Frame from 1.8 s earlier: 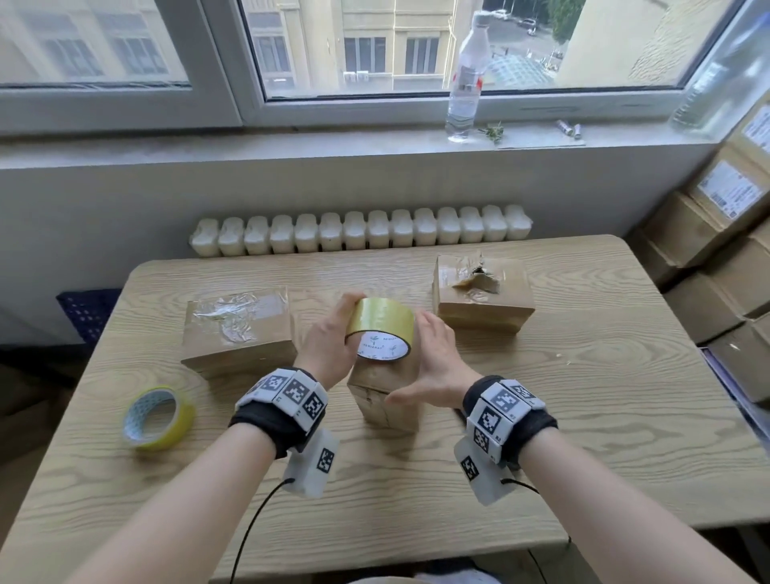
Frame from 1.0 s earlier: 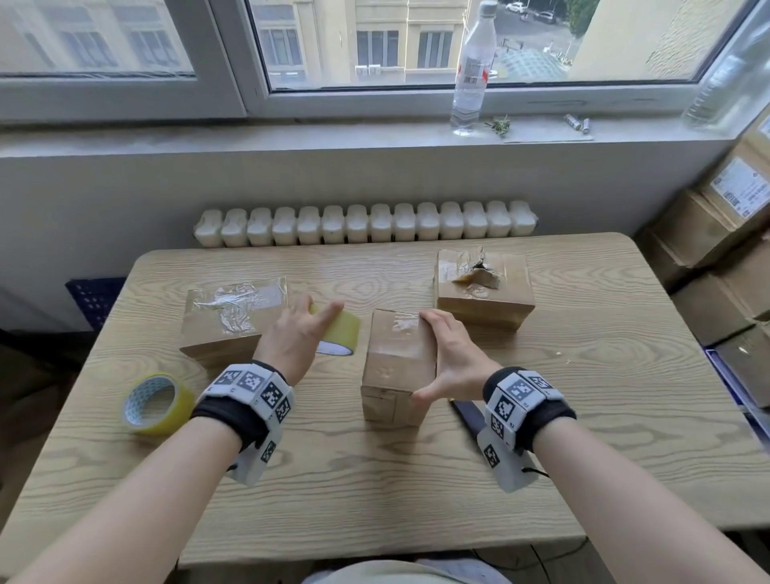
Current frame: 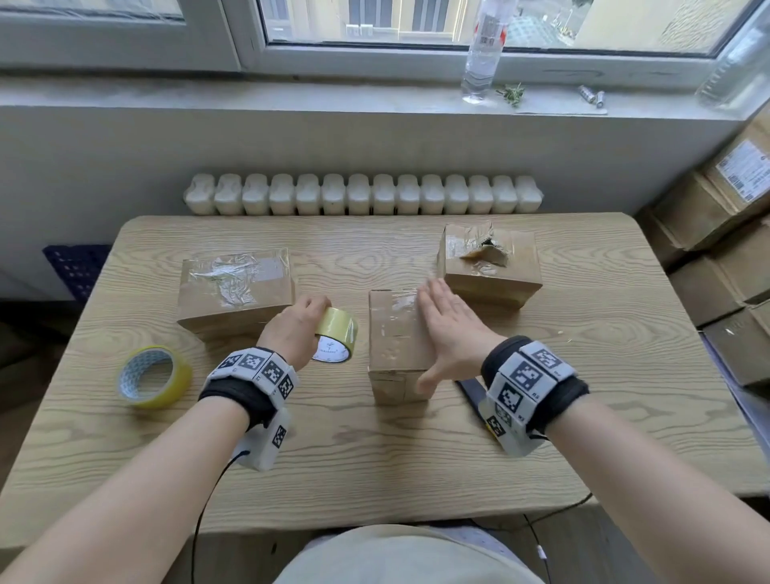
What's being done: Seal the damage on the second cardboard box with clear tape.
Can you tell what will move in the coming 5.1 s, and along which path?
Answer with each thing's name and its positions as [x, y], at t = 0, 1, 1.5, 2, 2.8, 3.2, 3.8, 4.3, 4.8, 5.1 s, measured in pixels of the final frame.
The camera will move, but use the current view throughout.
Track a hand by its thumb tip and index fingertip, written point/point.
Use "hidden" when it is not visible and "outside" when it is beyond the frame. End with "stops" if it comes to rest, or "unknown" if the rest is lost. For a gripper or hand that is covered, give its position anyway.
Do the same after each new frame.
cardboard box with shipping label: [401, 343] [341, 343] [370, 361] [374, 361] [378, 364] [378, 361] [370, 359] [377, 361] [372, 363] [377, 358]
pale yellow clear tape roll: [333, 335] [322, 297] [390, 341] [345, 334] [298, 346] [295, 348] [302, 355] [300, 357] [298, 361] [295, 363]
left hand: [305, 329]/[326, 306] [302, 291]/[302, 263] [354, 355]/[378, 312] [323, 340]/[343, 307] [267, 345]/[292, 321] [270, 349]/[288, 328] [268, 363]/[295, 329] [264, 371]/[292, 333] [264, 375]/[287, 334] [268, 376]/[280, 343]
right hand: [410, 387]/[419, 279] [340, 356]/[381, 261] [391, 406]/[422, 320] [410, 399]/[417, 316] [421, 404]/[420, 317] [421, 404]/[420, 318] [365, 388]/[384, 316] [357, 394]/[362, 344] [381, 402]/[405, 326] [324, 410]/[311, 322]

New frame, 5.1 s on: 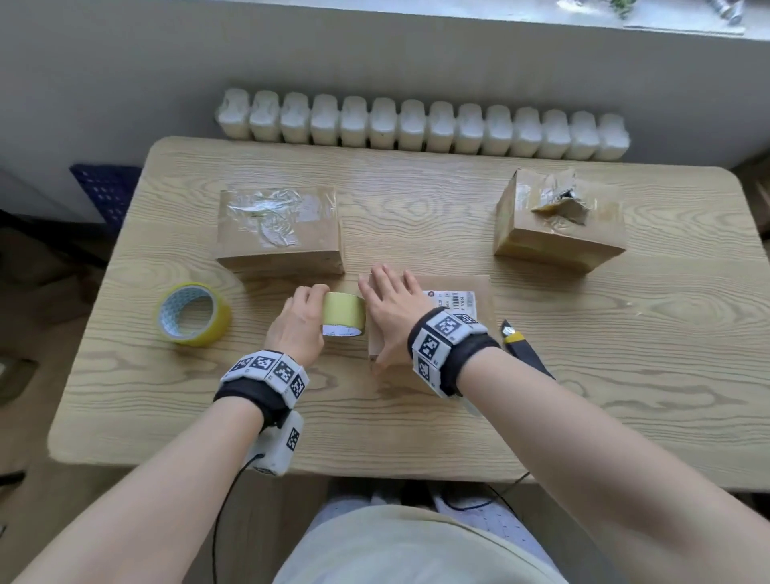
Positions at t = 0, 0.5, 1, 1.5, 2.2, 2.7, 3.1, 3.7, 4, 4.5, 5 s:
cardboard box with shipping label: [431, 318] [414, 309] [470, 316] [489, 301] [496, 302] [499, 305] [492, 305] [424, 311] [434, 324] [427, 321] [430, 317]
pale yellow clear tape roll: [340, 314] [385, 248] [489, 263] [409, 259] [413, 282] [409, 283] [415, 296] [411, 266] [457, 303] [409, 289] [410, 288]
left hand: [313, 326]/[325, 292] [348, 256]/[359, 212] [443, 257]/[492, 215] [365, 266]/[428, 234] [374, 275]/[431, 240] [368, 279]/[429, 240] [377, 290]/[432, 242] [370, 268]/[385, 230] [420, 305]/[440, 269] [370, 289]/[413, 266] [404, 298]/[441, 250]
right hand: [371, 367]/[361, 272] [407, 329]/[426, 226] [483, 345]/[511, 247] [505, 345]/[529, 247] [496, 344]/[523, 248] [495, 333]/[507, 265] [460, 350]/[476, 232] [446, 347]/[472, 252] [461, 376]/[490, 283] [457, 368]/[486, 283] [439, 361]/[468, 282]

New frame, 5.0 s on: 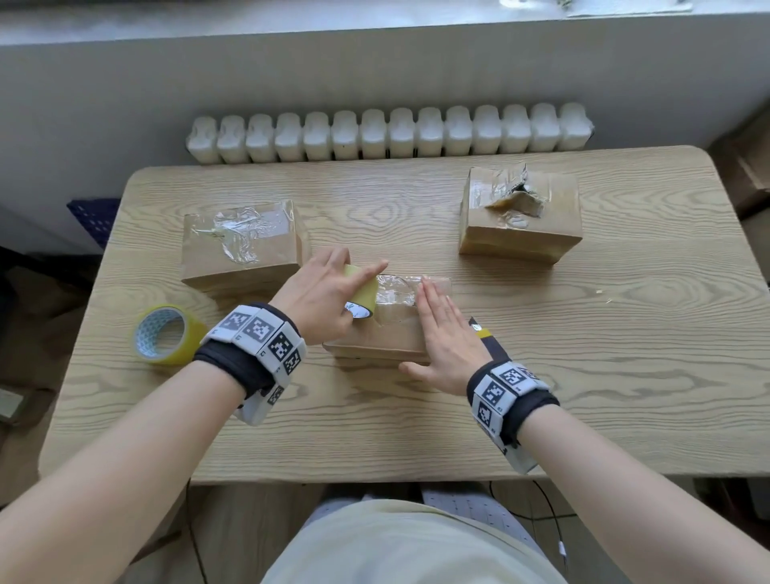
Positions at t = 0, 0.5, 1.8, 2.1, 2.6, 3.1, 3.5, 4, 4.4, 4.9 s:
cardboard box with shipping label: [387, 320] [386, 316] [390, 312] [385, 311] [371, 317] [371, 317] [368, 317] [360, 316] stops
pale yellow clear tape roll: [357, 294] [362, 299] [325, 288] [319, 288] [337, 302] [334, 305] [323, 311] [315, 319] [313, 319] [295, 322]
black and yellow utility knife: [491, 348] [491, 348] [496, 343] [451, 323] [394, 347] [393, 350] [435, 389] [477, 348] [459, 347] hidden
left hand: [351, 304]/[385, 255] [384, 284]/[389, 266] [360, 310]/[367, 316] [378, 288]/[377, 280] [363, 267]/[359, 282] [362, 280]/[366, 303] [353, 282]/[356, 299] [336, 280]/[342, 298] [337, 281]/[342, 296] [320, 293]/[327, 299]
right hand: [397, 363]/[420, 284] [386, 350]/[391, 286] [477, 339]/[492, 325] [442, 299]/[443, 288] [385, 321]/[383, 325] [381, 323]/[382, 332] [417, 365]/[417, 364] [465, 346]/[476, 336] [447, 325]/[459, 305] [370, 321]/[366, 282]

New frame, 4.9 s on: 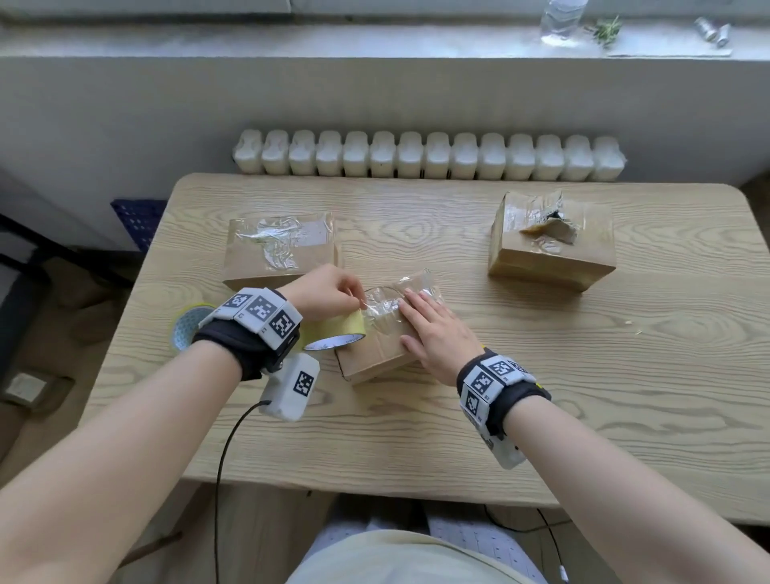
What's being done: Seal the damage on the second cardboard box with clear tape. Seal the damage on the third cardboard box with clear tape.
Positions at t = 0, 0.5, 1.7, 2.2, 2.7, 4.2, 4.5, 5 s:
cardboard box with shipping label: [387, 328] [396, 338] [409, 320] [415, 270] [409, 234] stops
cardboard box with torn top: [551, 240] [551, 240] [551, 240] [551, 240] [551, 240] [548, 239] [551, 245] [509, 287]
pale yellow clear tape roll: [333, 329] [321, 334] [308, 356] stops
left hand: [358, 303]/[365, 309] [335, 326]/[337, 311] [360, 348]/[351, 319] [355, 293]/[358, 270] [360, 262]/[358, 240] [507, 238]/[500, 225] [504, 250]/[499, 230] [452, 312]/[447, 279]
right hand: [402, 334]/[399, 295] [404, 354]/[413, 303] [453, 344]/[475, 304] [463, 301]/[471, 270] [454, 258]/[459, 226] [607, 257]/[622, 227] [612, 272]/[609, 242] [579, 315]/[576, 288]

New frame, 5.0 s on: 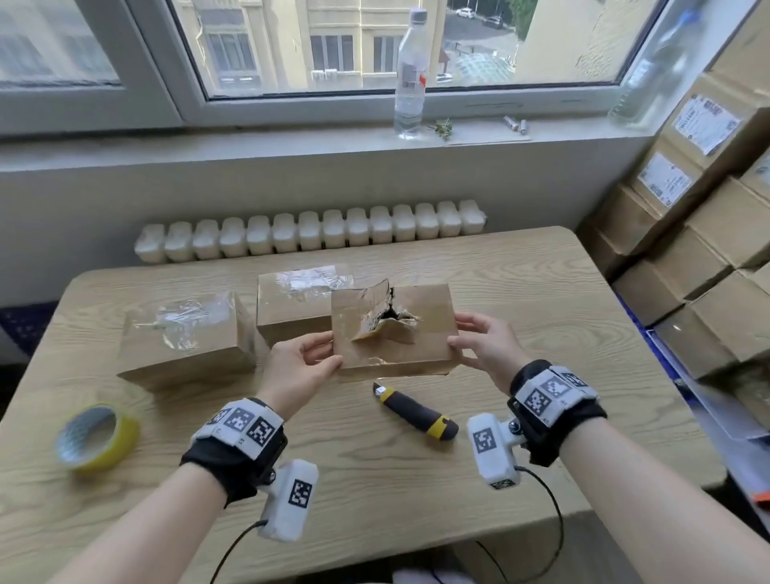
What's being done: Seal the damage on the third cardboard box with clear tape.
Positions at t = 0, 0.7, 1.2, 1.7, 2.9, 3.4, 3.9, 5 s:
cardboard box with torn top: [393, 330] [325, 391] [317, 390] [312, 394] [302, 396] stops
left hand: [343, 360]/[336, 332] [274, 420]/[269, 384] [295, 387]/[311, 362] [286, 411]/[278, 378] [289, 403]/[290, 362] [283, 391]/[297, 378] [288, 392]/[290, 389] [292, 407]/[288, 404]
right hand: [451, 344]/[445, 321] [373, 402]/[371, 373] [349, 395]/[346, 368] [305, 403]/[316, 389] [291, 398]/[290, 394] [294, 387]/[300, 389] [291, 387]/[296, 379] [314, 386]/[302, 387]

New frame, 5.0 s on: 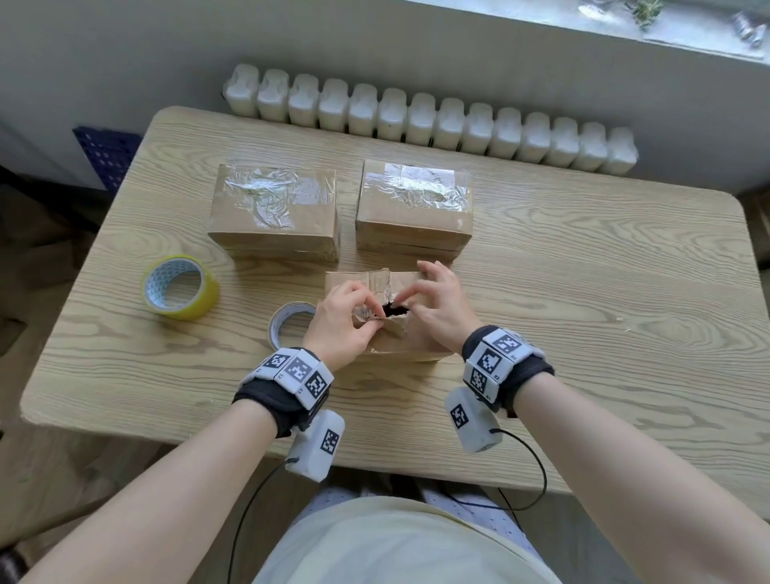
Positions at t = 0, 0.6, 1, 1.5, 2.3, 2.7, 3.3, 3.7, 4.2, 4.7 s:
left hand: [383, 322]/[381, 318] [378, 326]/[374, 328] [381, 319]/[382, 316] [384, 309]/[388, 302] [383, 308]/[382, 307] [384, 303]/[379, 296] [378, 298]/[376, 298] [373, 316]/[375, 306] [354, 357]/[352, 311] [365, 348]/[363, 299]
right hand: [408, 306]/[396, 303] [397, 306]/[404, 313] [413, 307]/[395, 308] [395, 308]/[405, 314] [397, 311]/[402, 312] [400, 309]/[408, 312] [405, 329]/[395, 293] [388, 345]/[382, 301] [387, 354]/[388, 297] [393, 360]/[386, 307]

